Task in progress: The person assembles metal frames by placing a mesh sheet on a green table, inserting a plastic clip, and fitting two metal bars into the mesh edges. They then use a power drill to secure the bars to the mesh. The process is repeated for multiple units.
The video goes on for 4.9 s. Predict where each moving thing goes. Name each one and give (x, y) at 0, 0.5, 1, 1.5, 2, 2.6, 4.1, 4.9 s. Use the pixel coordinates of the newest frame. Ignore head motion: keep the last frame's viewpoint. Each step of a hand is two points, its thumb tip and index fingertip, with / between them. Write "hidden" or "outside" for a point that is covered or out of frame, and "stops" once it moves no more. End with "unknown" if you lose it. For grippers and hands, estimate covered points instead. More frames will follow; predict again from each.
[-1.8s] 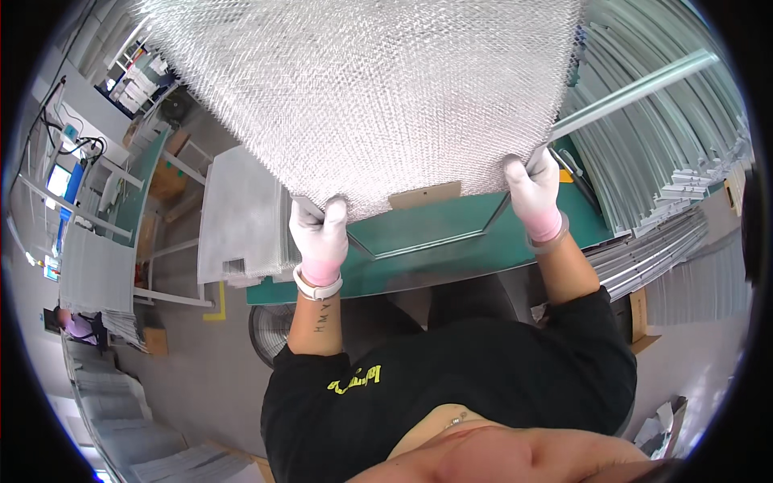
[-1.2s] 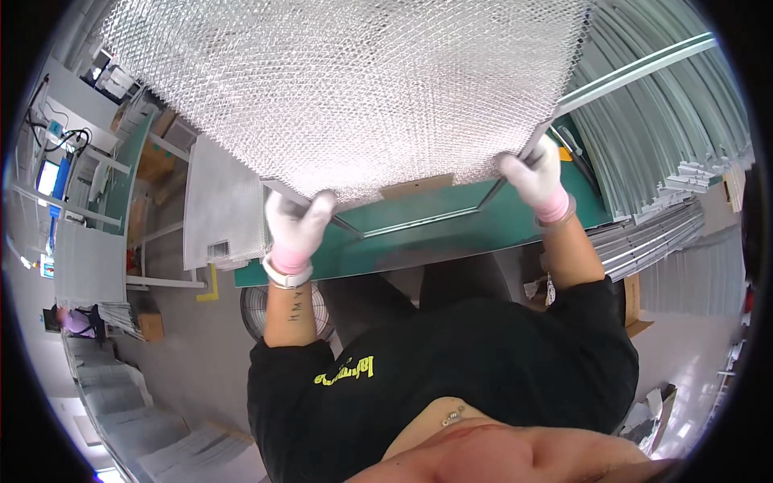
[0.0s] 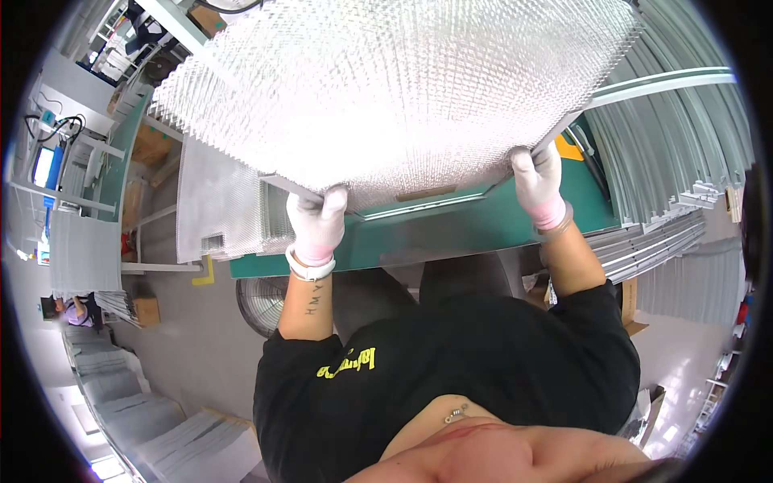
metal-framed mesh filter panel: (405, 109) (418, 139) (448, 232) (460, 286) (439, 180) (456, 277) (416, 142) (424, 156)
left hand: (337, 187)/(333, 172) (358, 197)/(344, 172) (332, 303)/(358, 287) (426, 238)/(421, 210) (341, 219)/(321, 202) (375, 235)/(388, 216) (290, 140)/(271, 127) (326, 168)/(311, 152)
right hand: (513, 150)/(513, 118) (487, 166)/(486, 142) (589, 201)/(577, 193) (556, 307)/(571, 297) (572, 152)/(544, 141) (570, 289)/(568, 282) (511, 101)/(522, 107) (538, 121)/(526, 75)

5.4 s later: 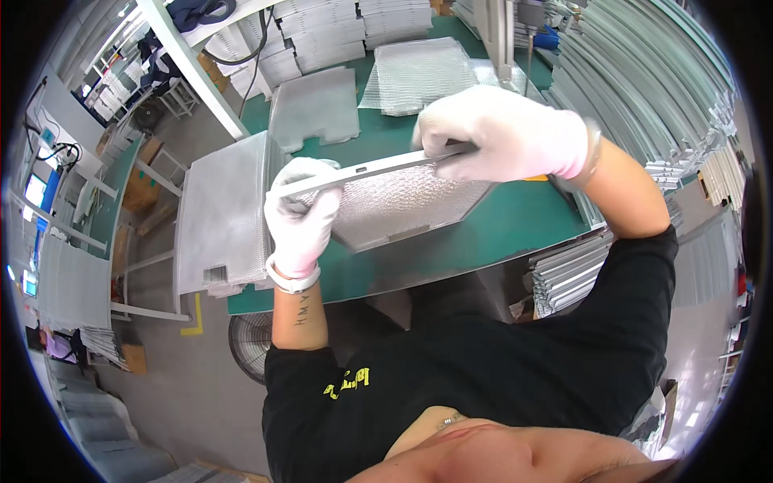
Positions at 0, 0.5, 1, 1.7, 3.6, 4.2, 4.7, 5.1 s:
metal-framed mesh filter panel: (393, 199) (378, 191) (376, 194) (380, 209) (375, 185) (380, 178) (383, 177) (385, 168)
black-handled mallet: (546, 176) (546, 176) (546, 176) (546, 176) (559, 151) (542, 178) (525, 203) (516, 196)
orange power drill with screw feeder: (513, 18) (513, 18) (513, 18) (513, 18) (513, 18) (513, 18) (513, 18) (533, 65)
left hand: (340, 188)/(318, 168) (329, 165)/(286, 156) (306, 166)/(287, 155) (307, 174)/(292, 157) (493, 162)/(476, 111) (493, 168)/(479, 116) (491, 174)/(486, 132) (493, 170)/(478, 173)
right hand: (456, 162)/(413, 147) (438, 149)/(382, 136) (402, 148)/(370, 132) (339, 175)/(337, 156) (578, 197)/(571, 166) (580, 217)/(569, 178) (540, 231)/(534, 200) outside

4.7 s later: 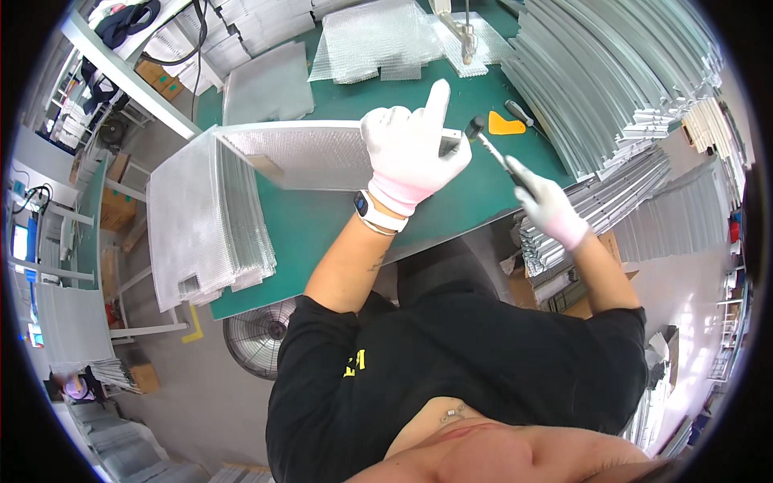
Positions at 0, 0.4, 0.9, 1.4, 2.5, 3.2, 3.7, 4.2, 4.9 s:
metal-framed mesh filter panel: (332, 155) (335, 144) (336, 138) (333, 141) hidden (331, 190) (368, 256) (432, 273) (442, 265)
orange power drill with screw feeder: (457, 14) (483, 1) (431, 7) (409, 14) (354, 48) (454, 9) (419, 22) (406, 79) (400, 117)
left hand: (456, 134)/(443, 87) (457, 129)/(441, 134) (458, 119)/(455, 105) (452, 127)/(448, 116) (452, 132)/(440, 136) (426, 232)/(415, 230) (332, 246)/(293, 223) (410, 269)/(395, 260) (419, 256)/(410, 245)

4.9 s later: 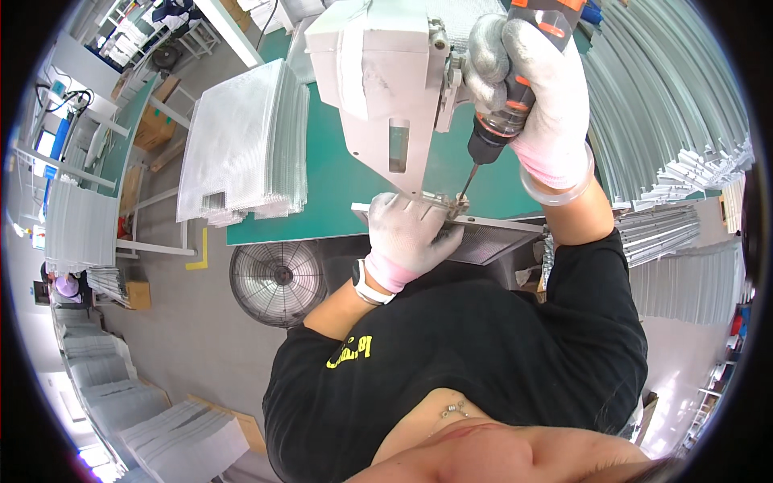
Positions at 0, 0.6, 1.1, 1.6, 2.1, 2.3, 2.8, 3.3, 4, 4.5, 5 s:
orange power drill with screw feeder: (477, 72) (494, 91) (499, 99) (516, 50) (484, 68) (491, 80) (492, 86) (592, 1) outside stops
notched metal mesh sheet: (232, 139) (232, 139) (232, 139) (232, 139) (232, 139) (232, 139) (232, 139) (232, 139) (232, 139) (225, 140) (180, 58)
left hand: (452, 225)/(446, 211) (467, 221)/(457, 211) (474, 221)/(464, 209) (464, 217)/(454, 201) (464, 217)/(453, 203) (469, 218)/(459, 204) (471, 219)/(456, 209) (449, 207)/(443, 184) (239, 179)/(202, 171) (260, 189)/(226, 188) (187, 206)/(181, 162)
right hand: (525, 29)/(498, 49) (504, 92)/(478, 36) (508, 106)/(482, 58) (584, 5)/(550, 20) (508, 50)/(494, 42) (507, 74)/(481, 27) (508, 88)/(481, 51) unknown

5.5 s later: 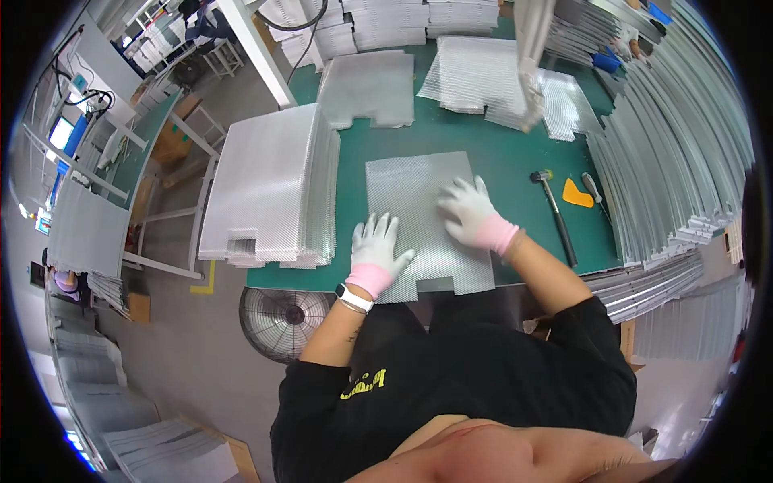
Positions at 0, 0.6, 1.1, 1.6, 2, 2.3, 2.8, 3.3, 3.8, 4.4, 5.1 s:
notched metal mesh sheet: (367, 88) (361, 87) (346, 61) (421, 137) (436, 236) (438, 233) (435, 250) (420, 220) (422, 219) (422, 217) (437, 213)
notched metal mesh sheet: (477, 72) (477, 72) (477, 72) (477, 72) (477, 72) (477, 72) (477, 72) hidden hidden hidden (498, 73)
left hand: (415, 251)/(399, 216) (415, 252)/(401, 221) (409, 243)/(396, 215) (341, 328)/(343, 328) (322, 330)/(325, 321) (340, 323)/(332, 293) (388, 301)/(366, 269) (395, 273)/(376, 246) (396, 276)/(381, 248) (392, 278)/(379, 246) (389, 251)/(375, 215)
right hand: (450, 221)/(441, 200) (394, 105)/(404, 84) (397, 27)/(398, 8) (523, 181)/(522, 164) (518, 249)/(524, 230) (513, 264)/(520, 246) (505, 275)/(511, 258) (484, 256)/(488, 233) (480, 262)/(484, 240) (482, 257)/(484, 239) (523, 59)/(528, 55)

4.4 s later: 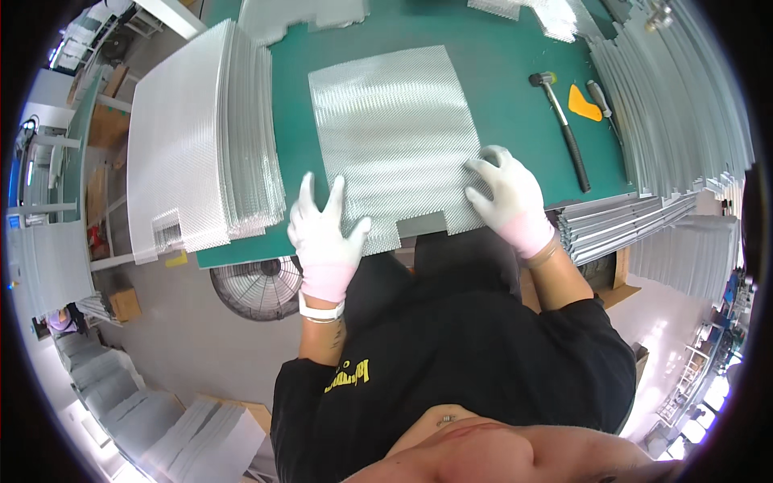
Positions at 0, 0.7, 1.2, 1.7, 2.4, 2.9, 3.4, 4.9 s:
notched metal mesh sheet: (396, 147) (420, 139) (420, 139) (420, 139) hidden hidden hidden hidden
notched metal mesh sheet: hidden outside outside (372, 115) (396, 129) (398, 131) (389, 135) hidden
notched metal mesh sheet: (302, 14) (302, 14) (302, 14) (302, 14) (302, 14) (302, 14) outside (403, 133)
left hand: (365, 221)/(340, 182) (355, 193)/(324, 148) (378, 169)/(350, 122) (352, 189)/(285, 147) (365, 167)/(334, 133) (359, 166)/(335, 131) (373, 167)/(353, 135) (373, 201)/(335, 168)
right hand: (477, 182)/(478, 159) outside outside (502, 166)/(500, 134) (475, 180)/(479, 153) (478, 160)/(478, 141) (348, 3)/outside (476, 178)/(481, 145)

